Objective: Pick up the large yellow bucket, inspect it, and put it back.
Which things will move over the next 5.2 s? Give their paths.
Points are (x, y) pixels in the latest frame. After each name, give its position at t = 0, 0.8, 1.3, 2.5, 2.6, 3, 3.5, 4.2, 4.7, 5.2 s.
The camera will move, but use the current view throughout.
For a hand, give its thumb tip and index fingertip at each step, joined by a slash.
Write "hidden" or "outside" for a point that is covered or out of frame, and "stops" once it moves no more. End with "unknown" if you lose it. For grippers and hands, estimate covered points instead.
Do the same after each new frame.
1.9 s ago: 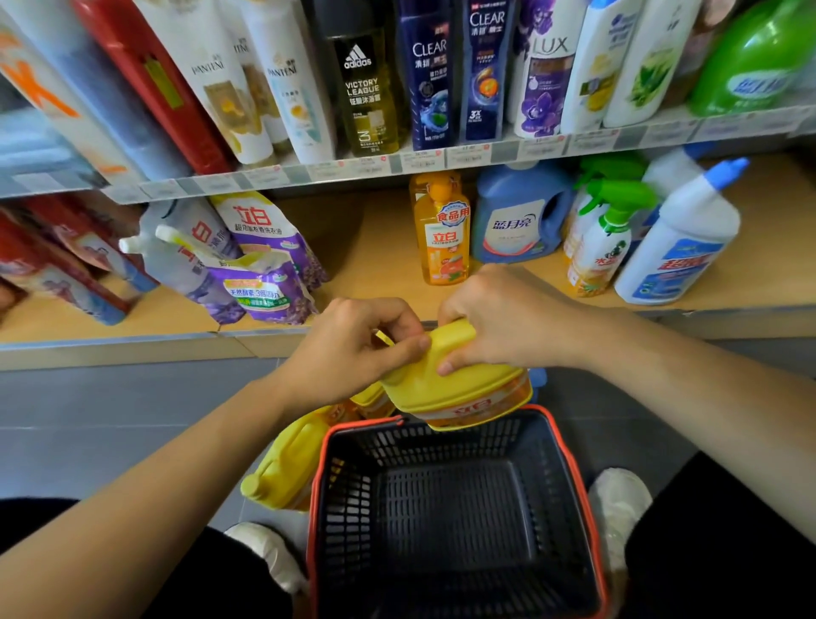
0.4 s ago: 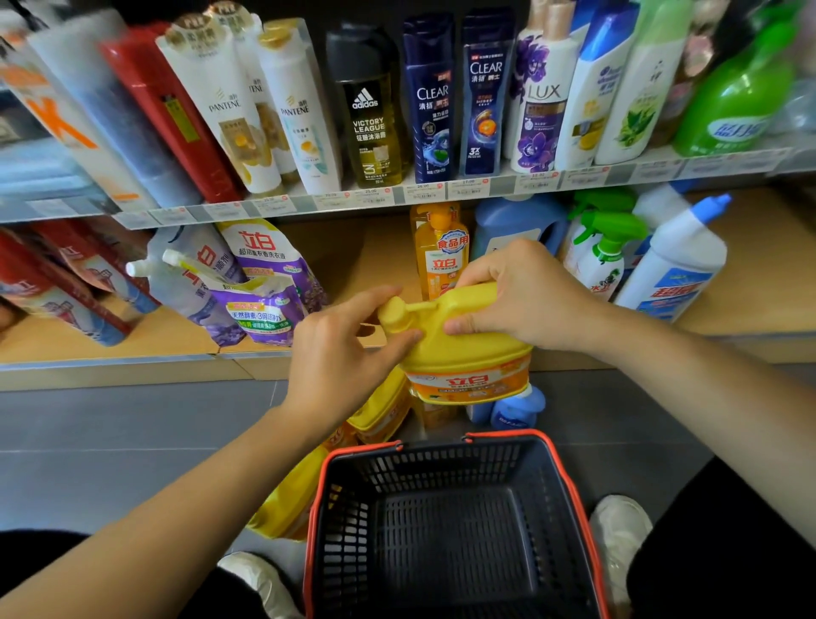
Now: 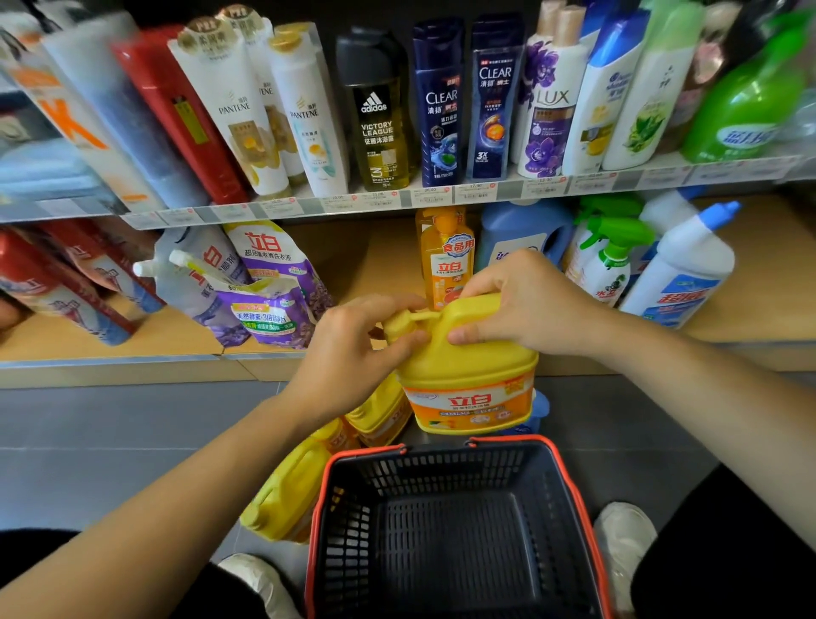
large yellow detergent jug: (465, 366) (464, 352) (445, 289) (421, 342) (423, 341) (437, 333) (430, 331) (430, 325) (440, 313) (444, 295)
left hand: (421, 329)/(424, 303) (395, 301)/(401, 281) (391, 309)/(360, 259) (421, 359)/(397, 284) (423, 358)/(400, 279) (433, 338)/(440, 287) (414, 320)/(399, 285) (367, 302)/(382, 273) (377, 316)/(363, 272) (409, 353)/(414, 356)
right hand: (444, 333)/(452, 315) (459, 307)/(455, 294) (498, 235)/(493, 225) (435, 371)/(416, 280) (437, 368)/(421, 281) (425, 369)/(421, 279) (428, 360)/(431, 267) (441, 345)/(442, 261) (446, 316)/(453, 250) (471, 273)/(481, 240)

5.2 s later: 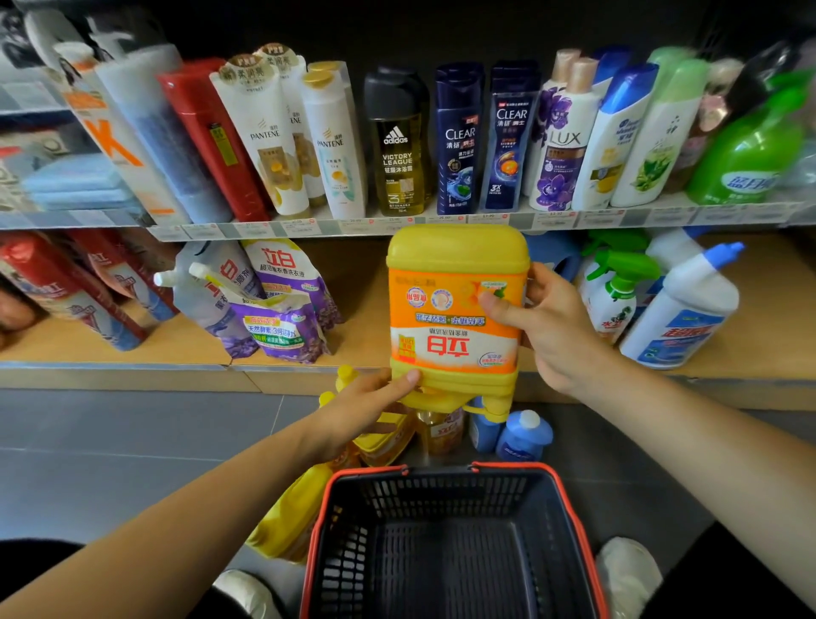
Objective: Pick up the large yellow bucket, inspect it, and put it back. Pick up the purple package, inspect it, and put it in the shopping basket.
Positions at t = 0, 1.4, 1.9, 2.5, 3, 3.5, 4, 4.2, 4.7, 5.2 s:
large yellow detergent jug: (455, 319) (417, 469) (437, 469) (430, 464) stops
purple detergent refill pouch: (273, 325) (273, 325) (273, 325) (282, 317) (267, 307) (342, 350) (407, 329) (388, 323) (352, 381) (429, 383)
black shopping basket with red rim: (450, 553) outside (448, 603) (430, 530) stops
left hand: (418, 374)/(422, 378) (429, 451)/(421, 445) (436, 475)/(447, 448) (273, 312)/(259, 274) (259, 270)/(254, 269) (323, 265)/(325, 270) (299, 329)/(314, 307) (295, 284)/(311, 280) (332, 301)/(340, 306) (360, 320)/(370, 296)
right hand: (483, 300)/(493, 268) (528, 522)/(502, 523) (511, 487)/(521, 487) (379, 392)/(378, 380) (306, 322)/(331, 264) (353, 264)/(355, 285) (449, 242)/(434, 254) (448, 253)/(431, 261) (370, 317)/(368, 269) (405, 314)/(395, 321)

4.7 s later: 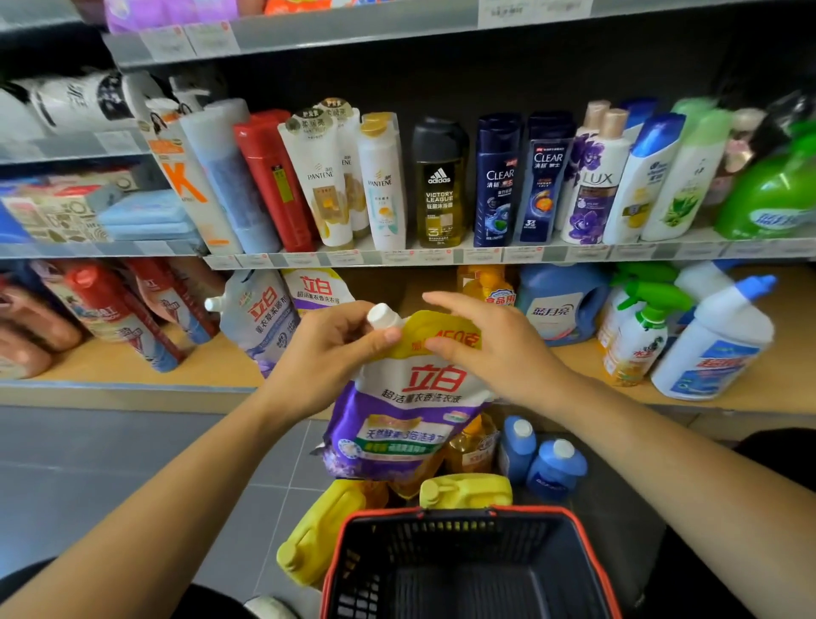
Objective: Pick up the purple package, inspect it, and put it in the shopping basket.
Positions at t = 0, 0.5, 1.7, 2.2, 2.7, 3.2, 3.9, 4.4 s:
purple detergent refill pouch: (408, 402) (482, 405) (488, 398) (501, 360) (483, 328) (422, 339) (489, 364) (546, 316)
left hand: (396, 326)/(397, 331) (418, 344)/(426, 322) (432, 356)/(432, 333) (421, 394)/(420, 406) (381, 334)/(385, 346) (409, 273)/(400, 287) (488, 279)/(486, 286) (498, 352)/(493, 281)
right hand: (426, 342)/(421, 297) (458, 340)/(448, 346) (475, 318)/(460, 321) (504, 283)/(495, 273) (558, 266)/(558, 291) (519, 282)/(528, 281) (488, 306)/(482, 302) (559, 246)/(545, 255)

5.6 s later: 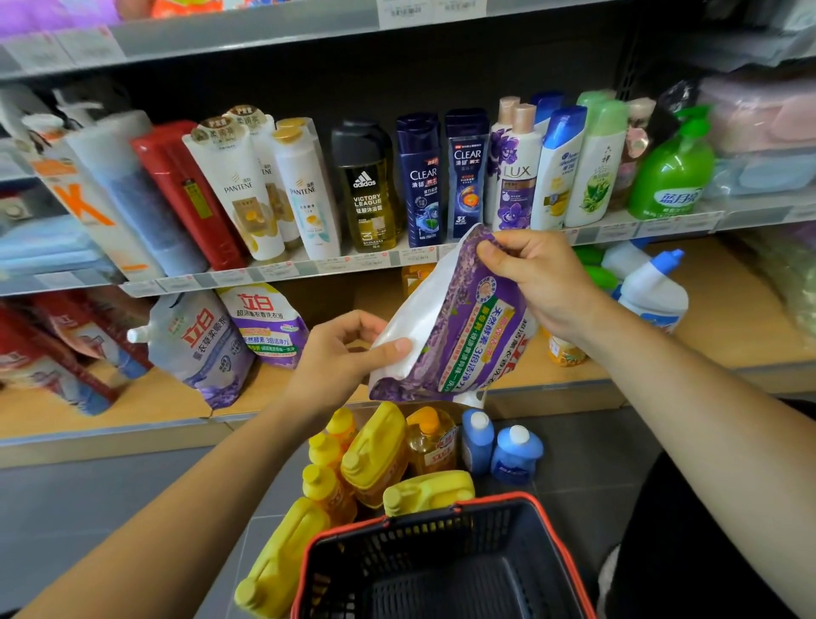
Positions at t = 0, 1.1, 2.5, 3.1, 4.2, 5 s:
purple detergent refill pouch: (462, 325) (425, 352) (429, 334) (342, 337) (308, 339) (345, 324)
left hand: (407, 344)/(394, 338) (392, 305)/(391, 309) (335, 347)/(342, 356) (278, 266)/(285, 280) (287, 332)/(277, 322) (312, 345)/(298, 344)
right hand: (477, 246)/(465, 248) (499, 236)/(492, 229) (490, 247)/(485, 264) (450, 312)/(454, 312) (353, 348)/(358, 352) (387, 349)/(387, 354)

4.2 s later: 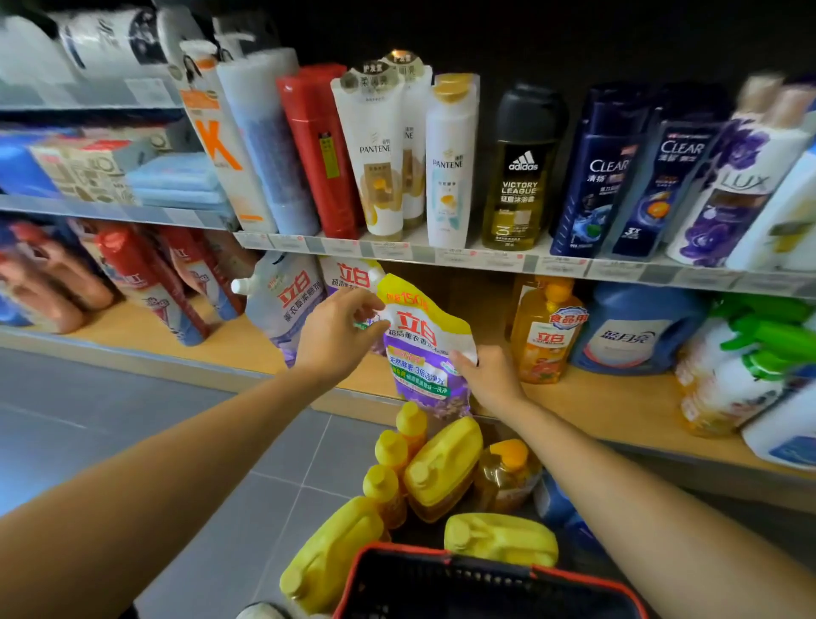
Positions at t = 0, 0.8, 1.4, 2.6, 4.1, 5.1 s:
purple detergent refill pouch: (425, 347) (459, 331) (444, 326) (393, 298) stops
purple detergent refill pouch: (351, 277) (362, 296) (358, 306) (346, 326) (517, 380) (594, 486)
left hand: (387, 321)/(379, 306) (402, 335)/(387, 329) (362, 289)/(365, 294) (361, 325)/(357, 343) (406, 318)/(422, 328) (546, 391)/(548, 353)
right hand: (449, 352)/(452, 357) (482, 360)/(480, 365) (462, 357)/(471, 354) (367, 369)/(375, 338) (619, 329)/(603, 340) (576, 386)/(558, 389)

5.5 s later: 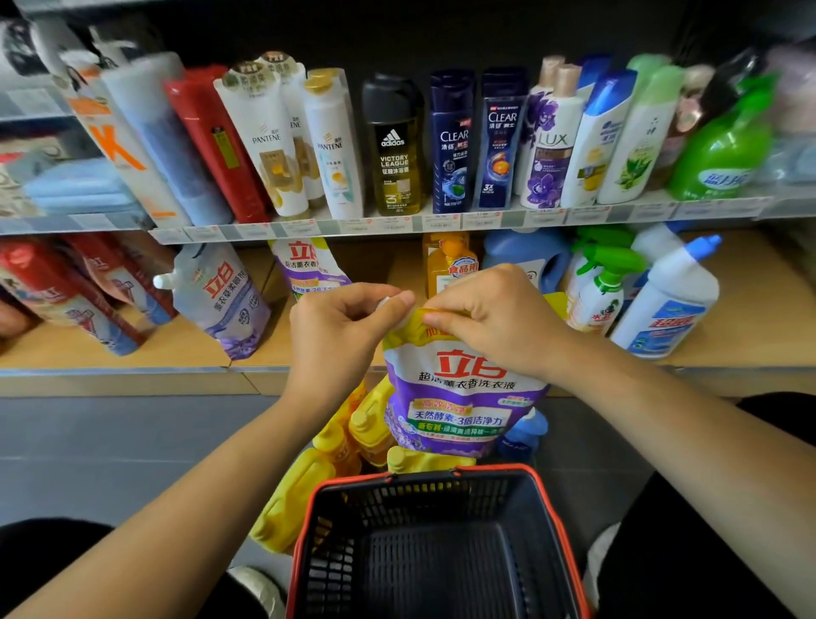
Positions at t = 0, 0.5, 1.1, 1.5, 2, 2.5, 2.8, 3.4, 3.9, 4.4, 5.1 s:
purple detergent refill pouch: (462, 380) (436, 379) (463, 350) (486, 328) (445, 303) (374, 353) (410, 366) (452, 307) (443, 340) (450, 338) (457, 300)
left hand: (402, 294)/(402, 297) (402, 309)/(412, 286) (399, 343)/(402, 336) (394, 358)/(401, 379) (341, 315)/(349, 333) (351, 292)/(355, 293) (373, 295)/(378, 294) (420, 373)/(423, 315) (412, 335)/(404, 330) (439, 415)/(435, 344) (392, 344)/(394, 340)
right hand: (423, 312)/(420, 321) (422, 303)/(412, 303) (455, 262)/(443, 249) (476, 233)/(466, 223) (518, 225)/(513, 228) (416, 312)/(411, 281) (400, 302)/(391, 308) (472, 242)/(462, 247) (459, 265)/(447, 271) (457, 258)/(445, 262) (498, 232)/(492, 234)

